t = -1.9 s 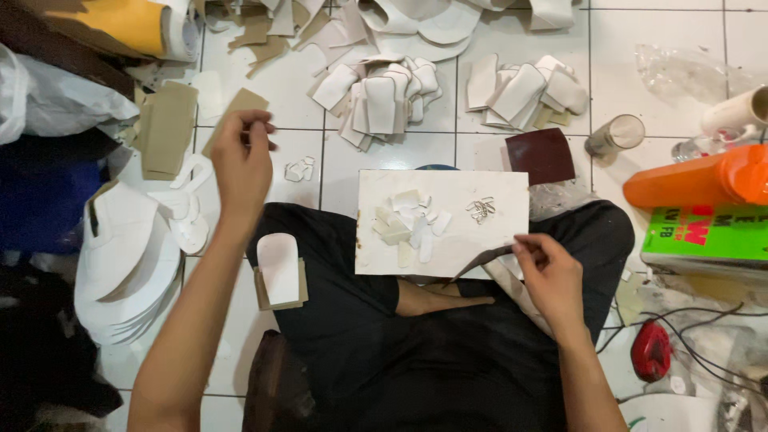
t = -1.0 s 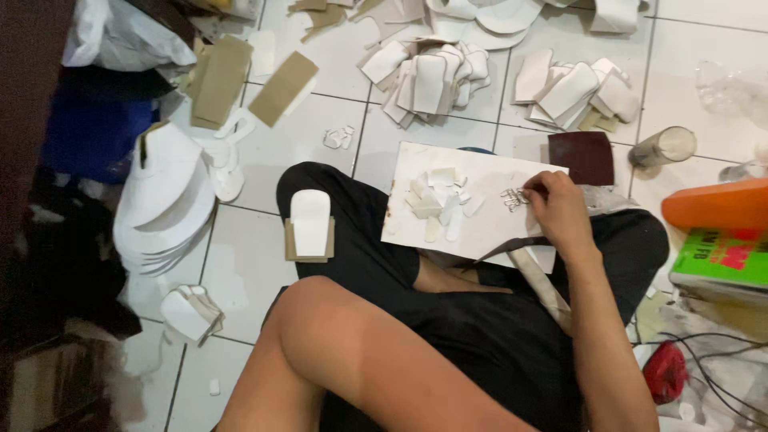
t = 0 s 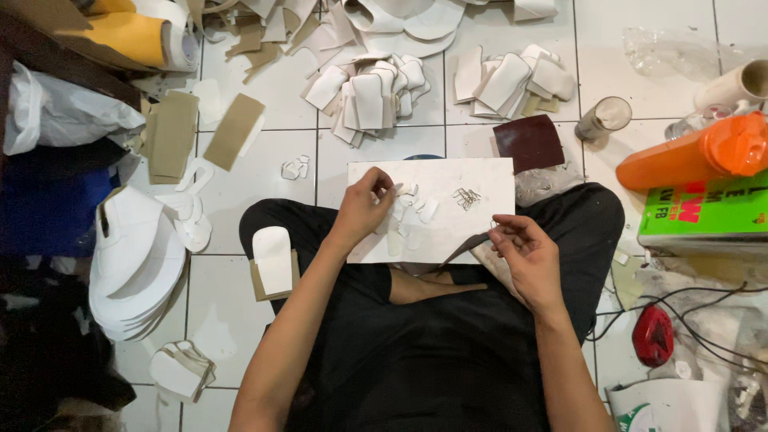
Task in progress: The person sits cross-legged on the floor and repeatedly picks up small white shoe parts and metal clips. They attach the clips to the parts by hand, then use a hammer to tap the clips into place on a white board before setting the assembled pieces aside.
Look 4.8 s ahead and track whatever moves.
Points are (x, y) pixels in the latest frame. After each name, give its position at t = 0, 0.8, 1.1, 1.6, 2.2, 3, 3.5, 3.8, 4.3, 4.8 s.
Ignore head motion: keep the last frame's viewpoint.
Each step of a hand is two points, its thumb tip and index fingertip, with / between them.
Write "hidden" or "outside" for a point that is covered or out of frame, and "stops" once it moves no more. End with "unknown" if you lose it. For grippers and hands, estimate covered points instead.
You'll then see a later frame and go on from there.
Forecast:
small white shoe tab: (394, 191) (444, 272) (458, 260) (460, 265) (464, 271) (484, 275) (504, 283) (499, 290) (477, 285) (480, 285)
small metal clip: (493, 226) (493, 253) (489, 255) (480, 255) (482, 255) (474, 265) (467, 269) (469, 270) (470, 273) (473, 286)
left hand: (393, 195)/(391, 186) (446, 259)/(442, 261) (467, 265)/(473, 266) (465, 272)/(466, 267) (472, 270)/(477, 263) (463, 270)/(472, 265) (469, 275)/(463, 250) (462, 276)/(466, 264) (463, 282)/(465, 270) (466, 296)/(470, 282)
right hand: (492, 235)/(497, 217) (496, 255)/(501, 245) (497, 259)/(499, 250) (487, 265)/(490, 252) (495, 260)/(490, 253) (504, 271)/(504, 268) (513, 278)/(516, 251) (507, 288)/(515, 284) (487, 299)/(490, 295) (483, 299)/(485, 297)

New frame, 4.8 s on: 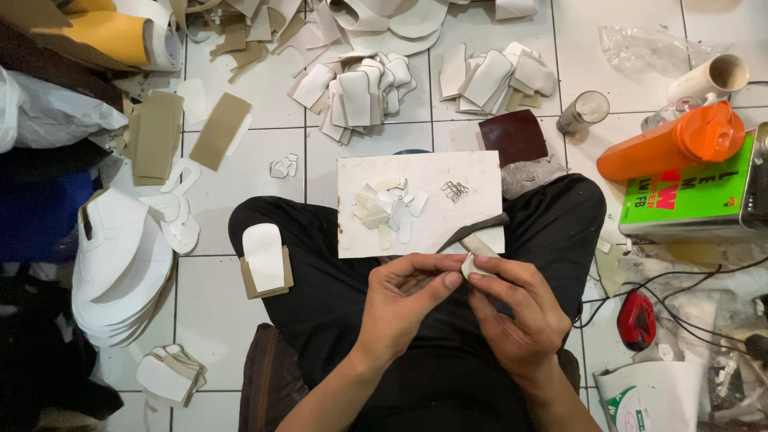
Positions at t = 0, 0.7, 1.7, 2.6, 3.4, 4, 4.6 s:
small white shoe tab: (469, 266) (465, 280) (471, 293) (478, 290) (464, 284) (473, 302) (475, 296)
small metal clip: (463, 268) (463, 277) (454, 290) (465, 289) (463, 286) (464, 301) (465, 295)
left hand: (457, 278)/(460, 264) (459, 280)/(462, 272) (452, 281)/(452, 285) (456, 284)/(457, 278) (456, 291)/(459, 283) (454, 300)/(461, 299) (452, 298)/(462, 275)
right hand: (473, 280)/(475, 277) (471, 287)/(468, 278) (453, 303)/(462, 278) (461, 305)/(468, 278) (467, 300)/(471, 292) (465, 312)/(473, 303) (479, 301)/(475, 309)

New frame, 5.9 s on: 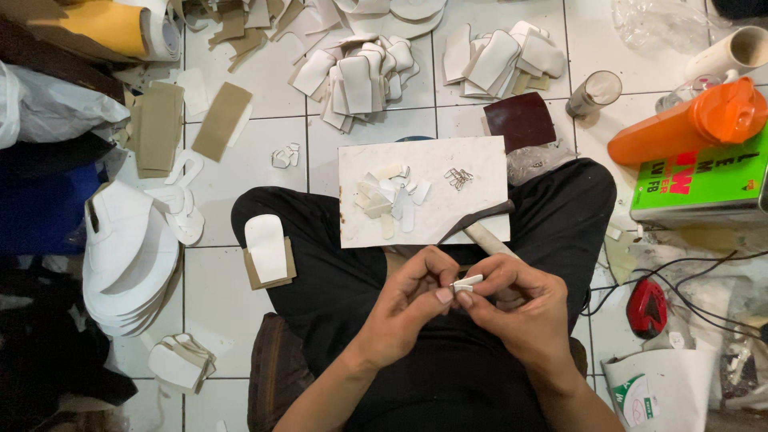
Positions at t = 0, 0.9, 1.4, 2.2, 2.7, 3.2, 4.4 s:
hammer with pale wrapped handle: (484, 236) (484, 236) (484, 236) (494, 232) (490, 211) (486, 214) (489, 220)
small white shoe tab: (467, 283) (475, 275) (462, 257) (440, 212) (459, 212) (455, 210) (453, 202)
small metal clip: (454, 288) (461, 276) (454, 257) hidden hidden hidden hidden
left hand: (450, 290)/(448, 290) (461, 287)/(462, 256) (452, 254)/(454, 255) (438, 211)/(435, 214) (460, 209)/(449, 213) (453, 209)/(447, 207) (454, 214)/(453, 197)
right hand: (460, 298)/(475, 296) (472, 284)/(499, 255) (454, 267)/(480, 232) (490, 256)/(505, 235) (492, 231)/(484, 229) (493, 230)/(484, 246) (484, 246)/(488, 222)

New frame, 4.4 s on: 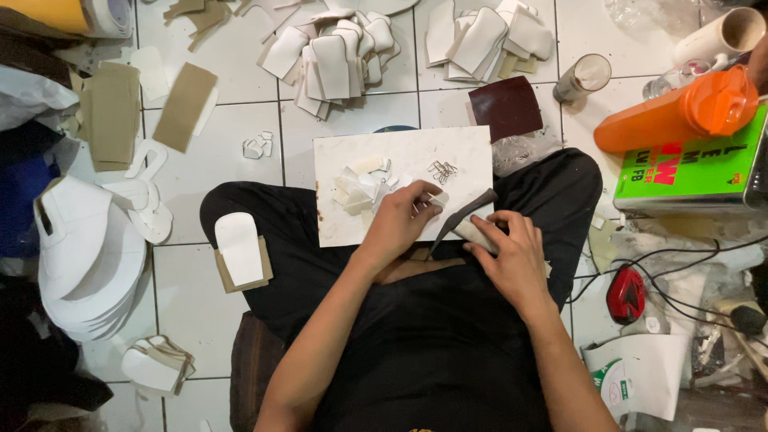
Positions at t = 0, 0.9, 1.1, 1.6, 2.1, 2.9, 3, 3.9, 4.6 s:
small white shoe tab: (437, 200) (457, 250) (458, 245) (466, 259) (475, 269) (465, 269) (461, 269) (453, 256) (447, 259)
small metal clip: hidden (449, 247) (447, 244) (452, 264) (458, 271) (453, 271) (449, 271) (441, 256) (438, 258)
left hand: (438, 213)/(437, 195) (448, 255)/(450, 247) (448, 251)/(448, 244) (449, 265)/(452, 268) (458, 279)/(460, 272) (454, 272)/(457, 273) (446, 266)/(452, 264) (441, 253)/(442, 254) (438, 260)/(441, 260)
right hand: (470, 245)/(474, 220) (459, 248)/(462, 237) (456, 258)/(460, 248) (458, 270)/(470, 270) (458, 279)/(475, 281) (460, 277)/(488, 263) (461, 276)/(486, 245) (449, 268)/(464, 226) (443, 264)/(455, 236)

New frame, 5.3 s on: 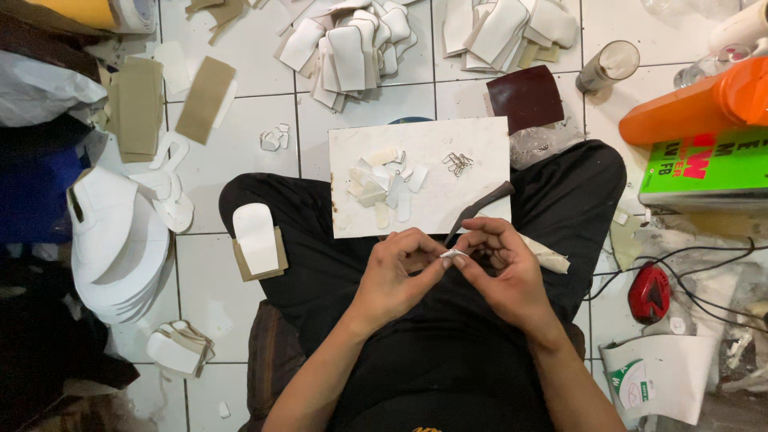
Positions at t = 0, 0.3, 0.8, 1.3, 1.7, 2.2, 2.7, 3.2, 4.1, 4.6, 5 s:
hammer with pale wrapped handle: (485, 215) (485, 215) (490, 225) (486, 213) (480, 209) (476, 211) (475, 223) (483, 216) (510, 214) (483, 218) (473, 212)
small white shoe tab: (454, 254) (463, 256) (443, 198) (458, 202) (453, 200) (451, 199) (448, 200) (448, 200) (444, 202) (417, 203) (440, 243)
small metal clip: (445, 254) (454, 253) hidden hidden hidden hidden hidden hidden hidden hidden (431, 239)
left hand: (450, 264)/(450, 257) (451, 259)/(451, 252) (438, 198)/(436, 201) (448, 197)/(434, 205) (448, 198)/(440, 206) (442, 202)/(438, 210) (444, 201)/(440, 215) (445, 202)/(441, 214) (444, 200)/(432, 192) (407, 202)/(409, 206) (433, 244)/(436, 251)
right hand: (455, 261)/(467, 223) (460, 256)/(465, 247) (486, 245)/(499, 223) (488, 220)/(478, 236) (472, 216)/(468, 231) (483, 219)/(479, 234) (479, 230)/(475, 247) (476, 224)/(474, 239) (502, 225)/(496, 248) (476, 227)/(493, 213) (445, 246)/(445, 233)

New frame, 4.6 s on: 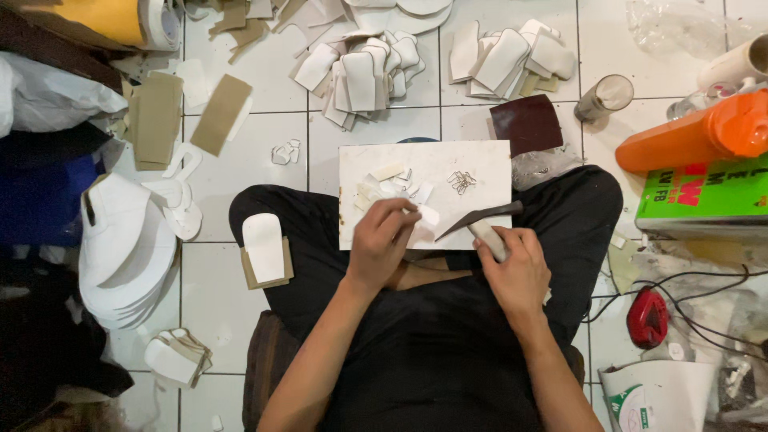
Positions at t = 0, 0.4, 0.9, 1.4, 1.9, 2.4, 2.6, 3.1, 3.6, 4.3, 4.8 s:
small white shoe tab: (425, 216) (447, 254) (452, 261) (449, 254) (421, 252) (279, 155) stops
small metal clip: hidden (438, 250) (440, 257) (439, 252) (419, 252) hidden hidden hidden hidden hidden hidden
small white shoe tab: hidden hidden hidden hidden hidden hidden hidden hidden (396, 167) (402, 179) (453, 256)
small metal clip: hidden hidden hidden hidden hidden hidden hidden hidden (453, 177) (467, 199) (475, 243)
left hand: (415, 215)/(417, 219) (439, 254)/(442, 261) (438, 260)/(436, 256) (438, 255)/(435, 253) (414, 256)/(413, 248) (277, 155)/(276, 151) (274, 154)/(263, 153) (387, 172)/(389, 156) (388, 171)/(385, 165) (397, 182)/(410, 171) (455, 260)/(452, 258)
right hand: (479, 243)/(495, 230) (450, 258)/(450, 246) (456, 272)/(458, 255) (445, 260)/(452, 233) (422, 259)/(428, 222) (475, 243)/(475, 234) (481, 237)/(482, 225) (459, 179)/(464, 168) (457, 178)/(459, 173) (479, 209)/(471, 194) (486, 250)/(486, 239)

